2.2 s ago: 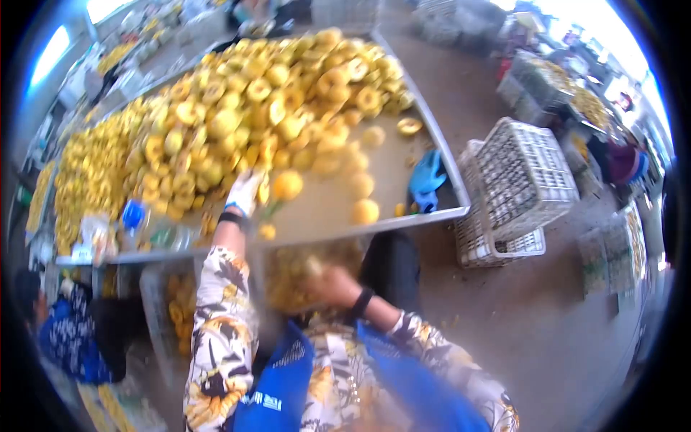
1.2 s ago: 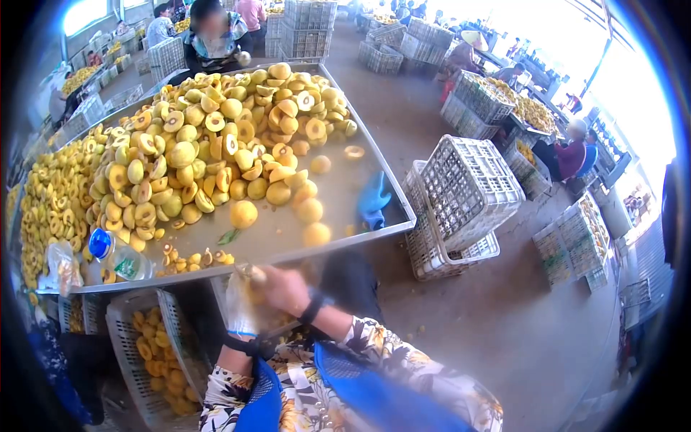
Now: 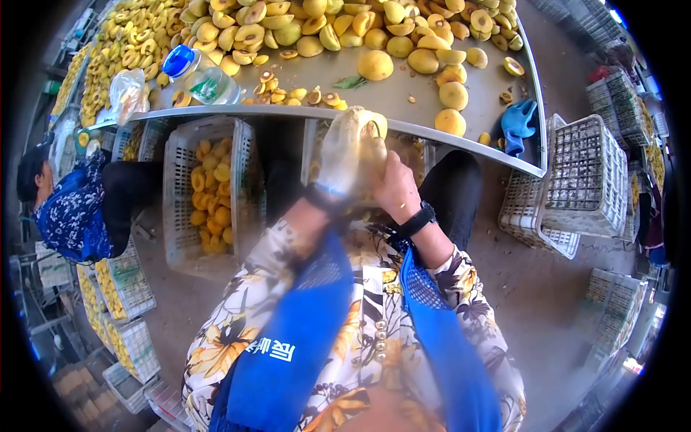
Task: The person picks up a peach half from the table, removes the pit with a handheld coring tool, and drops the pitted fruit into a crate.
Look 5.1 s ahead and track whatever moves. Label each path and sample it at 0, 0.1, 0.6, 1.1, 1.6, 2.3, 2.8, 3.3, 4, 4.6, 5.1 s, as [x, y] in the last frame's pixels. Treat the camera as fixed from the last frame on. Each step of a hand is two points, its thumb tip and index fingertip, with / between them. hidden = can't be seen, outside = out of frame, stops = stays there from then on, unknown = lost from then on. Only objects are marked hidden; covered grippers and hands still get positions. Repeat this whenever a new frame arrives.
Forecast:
wooden-handled coring tool: [377, 143] [374, 146] [358, 160] [357, 163] [363, 174] [394, 169] [395, 131] [401, 137] [394, 143] [383, 153] [376, 164]
yellow peach half: [374, 125] [370, 129] [359, 135] [366, 142] [219, 139] hidden hidden hidden hidden hidden hidden
yellow peach half: [375, 66] [375, 66] [375, 66] [375, 66] [375, 66] [381, 74] [367, 123] [376, 158] [364, 132] [376, 138] [356, 149]
left hand: [372, 132]/[365, 114] [366, 129]/[363, 118] [350, 123]/[357, 117] [354, 121]/[360, 122] [212, 114]/[210, 118] [394, 59]/[391, 54] [377, 116]/[384, 109] [393, 157]/[397, 139] [344, 110]/[367, 111] [374, 134]/[377, 121] [359, 132]/[372, 131]
right hand: [371, 166]/[383, 164] [369, 171]/[380, 167] [355, 173]/[357, 170] [345, 187]/[345, 188] [353, 190]/[357, 193] [385, 184]/[389, 181] [389, 150]/[400, 143] [396, 153]/[402, 147] [388, 160]/[401, 156] [377, 178]/[387, 172] [375, 186]/[383, 173]

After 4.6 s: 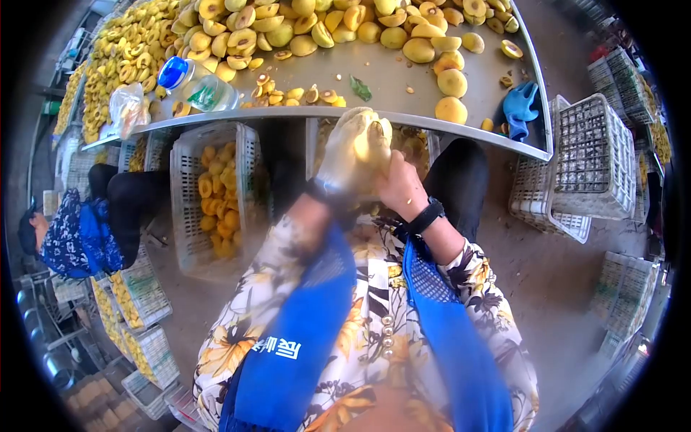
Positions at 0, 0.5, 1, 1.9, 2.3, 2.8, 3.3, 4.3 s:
wooden-handled coring tool: [382, 146] [377, 158] [368, 168] [360, 169] [361, 168] [358, 170] [351, 169] [342, 156]
yellow peach half: [375, 132] [356, 145] [354, 146] [363, 146] [364, 144] [365, 146] [359, 145] [333, 139]
dark peach pit with flesh: hidden hidden [356, 149] [360, 147] [361, 146] [363, 147] [358, 148] [349, 71]
left hand: [370, 128]/[373, 114] [356, 127]/[370, 125] [350, 113]/[373, 123] [354, 126]/[364, 131] [355, 125]/[365, 128] [354, 127]/[361, 127] [345, 122]/[354, 125] [311, 129]/[321, 122]
right hand: [378, 172]/[389, 165] [377, 180]/[384, 166] [363, 192]/[356, 180] [351, 196]/[352, 191] [355, 190]/[356, 186] [354, 188]/[360, 181] [344, 197]/[343, 193] [334, 171]/[345, 170]

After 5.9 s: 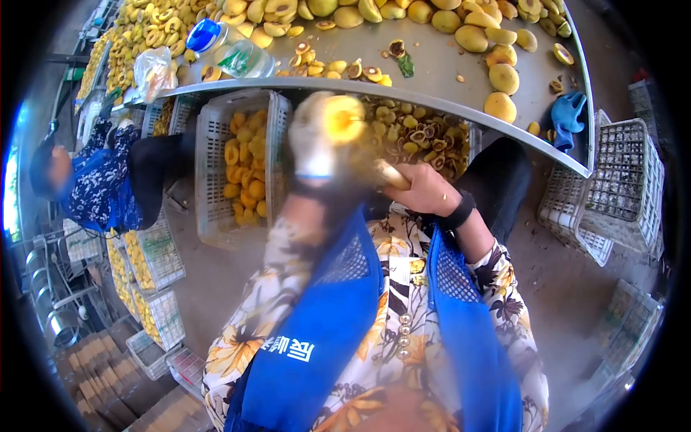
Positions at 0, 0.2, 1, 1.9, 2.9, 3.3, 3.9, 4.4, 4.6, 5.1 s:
wooden-handled coring tool: [390, 174] [416, 157] [494, 177] [472, 126] [422, 145] [422, 135] [410, 142] [431, 132] [414, 160] [446, 169]
yellow peach half: [342, 119] [246, 134] hidden hidden hidden hidden hidden hidden hidden hidden
yellow peach half: [500, 107] [500, 107] [510, 76] [441, 130] [415, 126] [418, 109] [418, 117] [380, 110] [293, 120] hidden
left hand: [322, 99]/[326, 96] [261, 128]/[243, 127] [508, 114]/[501, 98] [437, 105]/[457, 111] [419, 108]/[432, 110] [390, 85]/[424, 94] [404, 93]/[414, 100] [351, 89]/[379, 100] [279, 94]/[283, 104] [508, 78]/[500, 54]
right hand: [390, 187]/[394, 178] [414, 173]/[422, 169] [486, 191]/[491, 182] [460, 137]/[464, 127] [417, 167]/[427, 162] [408, 156]/[411, 155] [399, 169]/[394, 167] [421, 155]/[415, 154] [414, 163]/[413, 158] [436, 185]/[448, 173]

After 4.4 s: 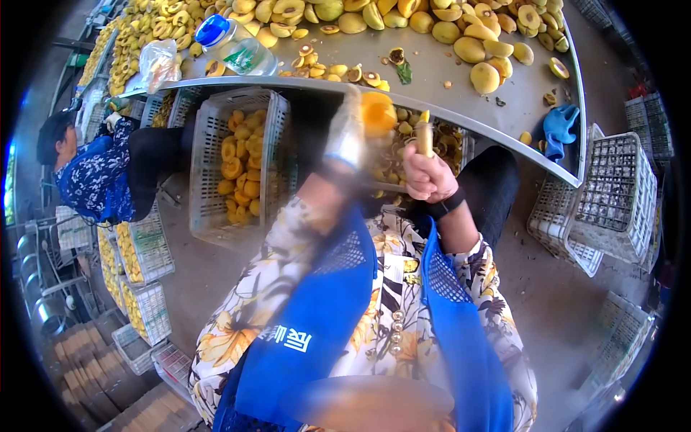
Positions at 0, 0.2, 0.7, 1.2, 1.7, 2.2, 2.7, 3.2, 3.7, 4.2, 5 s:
wooden-handled coring tool: [424, 136] [407, 164] [438, 173] [483, 117] [458, 125] [422, 133] [416, 132] [404, 144] [401, 147] [396, 156] [452, 180]
yellow peach half: [377, 113] [294, 119] hidden hidden hidden hidden hidden hidden hidden hidden hidden
yellow peach half: [485, 78] [485, 78] [486, 77] [429, 103] [422, 133] [398, 111] [409, 112] [401, 113] [408, 123] [382, 116] hidden
yellow peach half: hidden hidden hidden [495, 73] [495, 73] [495, 73] [495, 73] [495, 73] [495, 73] [495, 73] [510, 65]
left hand: [351, 91]/[377, 104] [282, 92]/[284, 103] [502, 89]/[496, 66] [447, 72]/[459, 81] [446, 135]/[452, 117] [395, 86]/[397, 89] [401, 95]/[412, 96] [403, 101]/[409, 89] [400, 93]/[411, 104] [379, 91]/[396, 108] [510, 97]/[509, 81]
right hand: [415, 157]/[408, 156] [407, 166]/[406, 161] [428, 188]/[440, 177] [466, 126]/[481, 111] [445, 134]/[454, 125] [413, 149]/[426, 147] [407, 160]/[419, 154] [399, 161]/[398, 155] [388, 169]/[385, 164] [388, 184]/[385, 179] [446, 193]/[452, 190]

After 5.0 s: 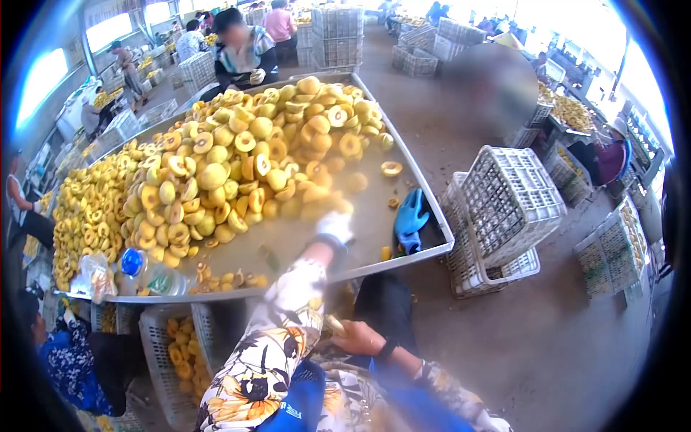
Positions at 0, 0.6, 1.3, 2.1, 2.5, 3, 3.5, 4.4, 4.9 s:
wooden-handled coring tool: [334, 325] [323, 283] [284, 306] [284, 320] [290, 338] [301, 323] [299, 302] [296, 277] [281, 308]
yellow peach half: [341, 208] [297, 286] [269, 291] [281, 300] [200, 328] hidden hidden hidden hidden
yellow peach half: [235, 223] [235, 223] [235, 223] [235, 223] [235, 223] [229, 213] [233, 218] [274, 279] [262, 297]
left hand: [351, 234]/[347, 221] [292, 298]/[287, 268] [250, 285]/[265, 281] [259, 283]/[278, 289] [178, 316]/[192, 317] [242, 217]/[230, 209] [242, 221]/[227, 219] [263, 298]/[256, 277] [240, 293]/[257, 284]
right hand: [333, 336]/[339, 331] [307, 285]/[303, 282] [287, 322]/[296, 314] [286, 340]/[284, 339] [293, 349]/[298, 345] [301, 335]/[306, 325] [297, 319]/[299, 308] [282, 281]/[279, 287] [282, 323]/[290, 315]

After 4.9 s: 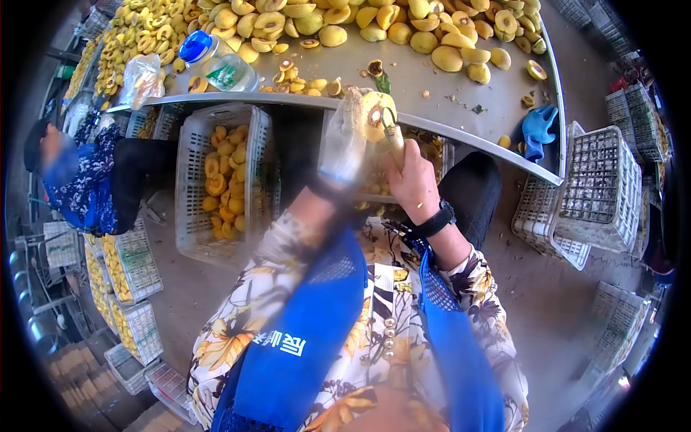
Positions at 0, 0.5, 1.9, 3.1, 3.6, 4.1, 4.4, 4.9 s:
wooden-handled coring tool: [394, 138] [389, 144] [375, 157] [374, 180] [377, 183] [410, 125] [412, 128] [406, 128]
yellow peach half: [377, 114] [385, 123] [383, 131] hidden hidden hidden hidden hidden
yellow peach half: [333, 36] [333, 36] [333, 36] [342, 25] [342, 54] [367, 86] [376, 122] [384, 127]
left hand: [354, 97]/[377, 96] [373, 99]/[388, 107] [375, 113]/[381, 111] [332, 37]/[331, 28] [346, 68]/[338, 49] [339, 59]/[378, 75] [367, 90]/[392, 103] [360, 110]/[376, 105]
right hand: [387, 157]/[401, 151] [388, 170]/[399, 163] [368, 182]/[366, 178] [374, 195]/[378, 186] [375, 199]/[385, 192] [401, 141]/[414, 129] [393, 147]/[411, 129] [383, 134]/[392, 138]

